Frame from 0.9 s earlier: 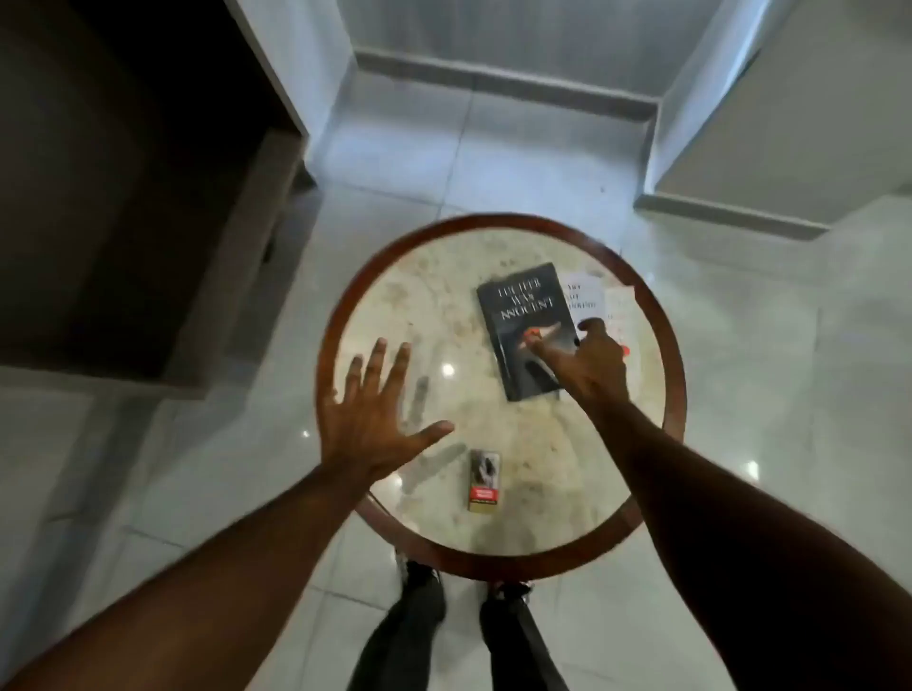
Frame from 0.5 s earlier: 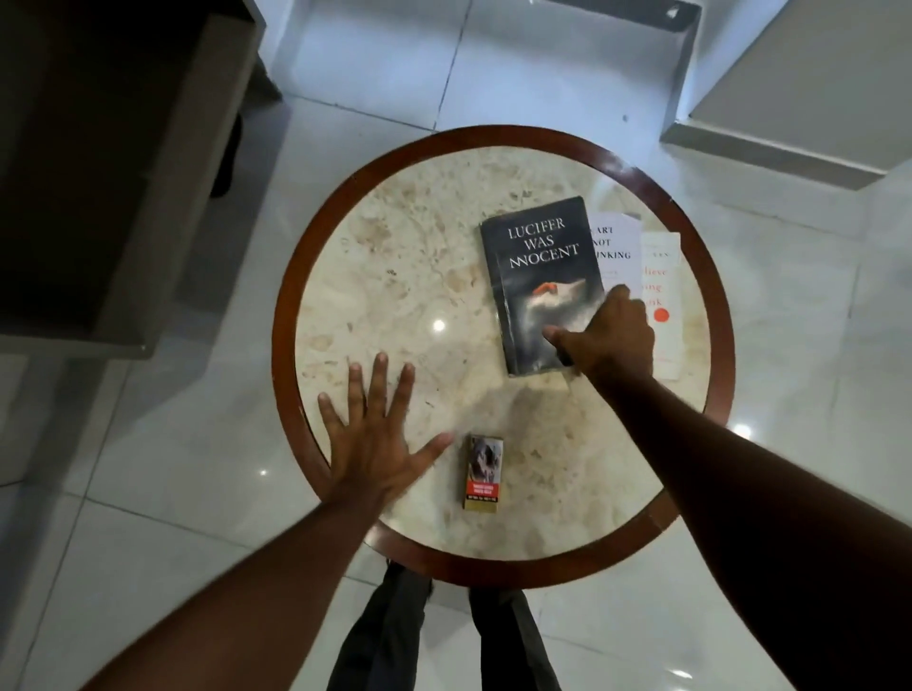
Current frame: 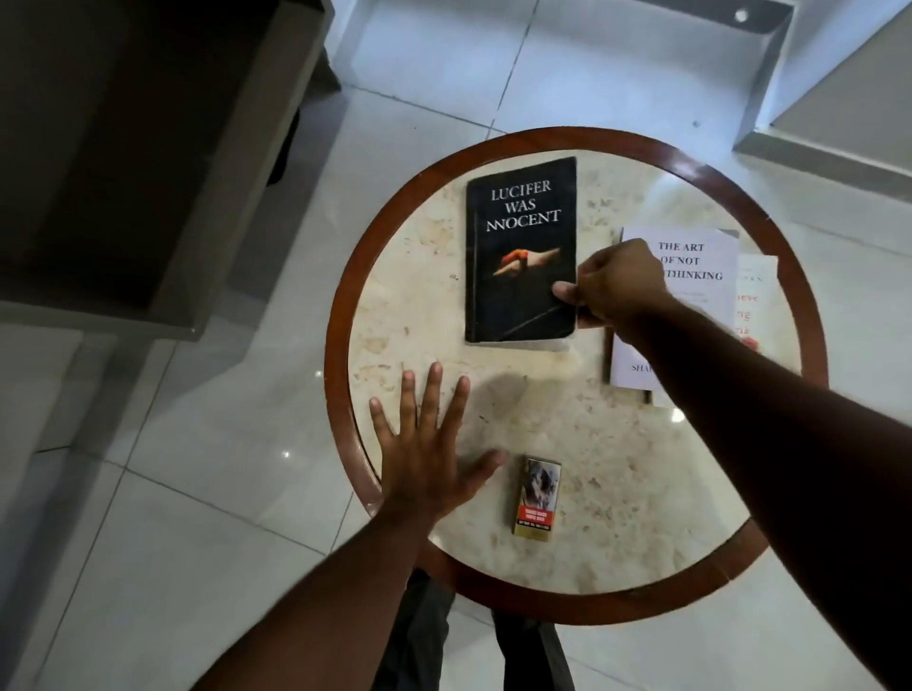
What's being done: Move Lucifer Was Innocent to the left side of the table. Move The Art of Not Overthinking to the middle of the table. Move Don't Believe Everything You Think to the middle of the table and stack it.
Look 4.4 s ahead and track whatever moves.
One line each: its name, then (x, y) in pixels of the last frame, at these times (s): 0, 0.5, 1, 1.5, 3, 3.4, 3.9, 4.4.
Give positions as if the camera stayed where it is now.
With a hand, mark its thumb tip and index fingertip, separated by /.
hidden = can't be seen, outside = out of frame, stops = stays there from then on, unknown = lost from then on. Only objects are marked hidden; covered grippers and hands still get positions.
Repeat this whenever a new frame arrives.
black book Lucifer Was Innocent: (522, 252) (490, 266) stops
lavender book The Art of Not Overthinking: (678, 299) (678, 299) (668, 310) (591, 243) (482, 266) (482, 266) (482, 266) hidden
white book Don't Believe Everything You Think: (754, 313) (754, 313) (754, 313) (754, 313) (706, 326) (676, 318) (599, 244) (484, 275)
right hand: (563, 288)/(571, 289) (562, 291)/(580, 297) (656, 344)/(711, 332) (627, 291)/(639, 271) (715, 359)/(736, 355) (713, 341)/(718, 325) (646, 267)/(639, 257) (521, 287)/(527, 291)

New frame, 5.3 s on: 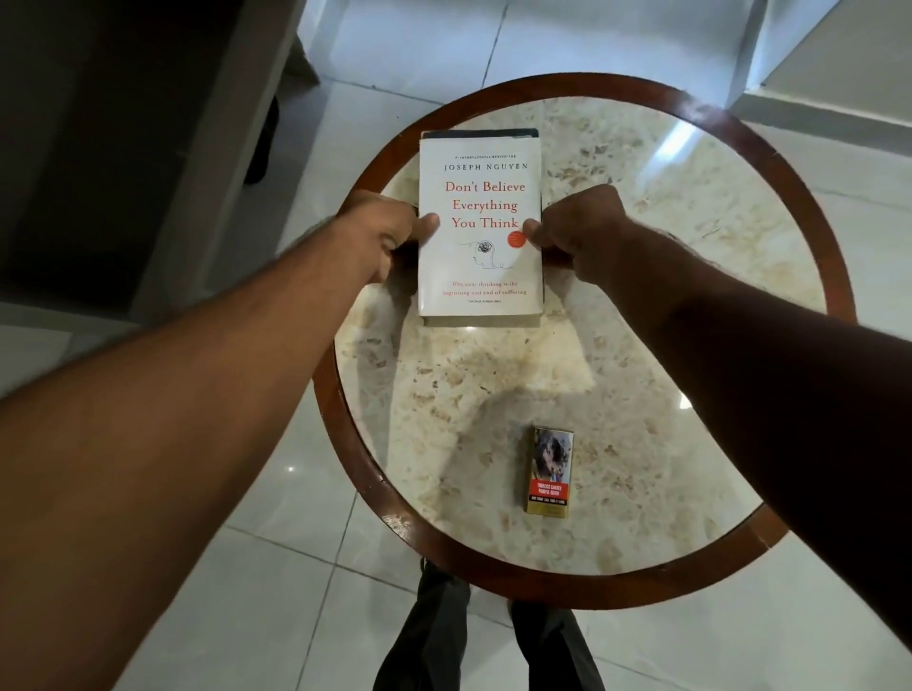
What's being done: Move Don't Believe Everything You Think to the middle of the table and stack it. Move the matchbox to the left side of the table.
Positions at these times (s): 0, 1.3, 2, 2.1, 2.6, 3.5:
black book Lucifer Was Innocent: (480, 134) (506, 115) (780, 176) (787, 180) (773, 185) (697, 273)
lavender book The Art of Not Overthinking: hidden (495, 139) hidden hidden hidden (705, 277)
white book Don't Believe Everything You Think: (480, 227) (506, 218) (768, 277) (773, 278) (772, 278) (786, 278)
left hand: (437, 226)/(429, 225) (443, 241)/(436, 197) (695, 283)/(682, 280) (702, 285)/(680, 283) (703, 285)/(679, 286) (500, 400)/(471, 343)
right hand: (518, 225)/(541, 224) (564, 223)/(562, 185) (805, 270)/(807, 273) (809, 273)/(813, 276) (808, 272)/(821, 275) (512, 431)/(540, 388)

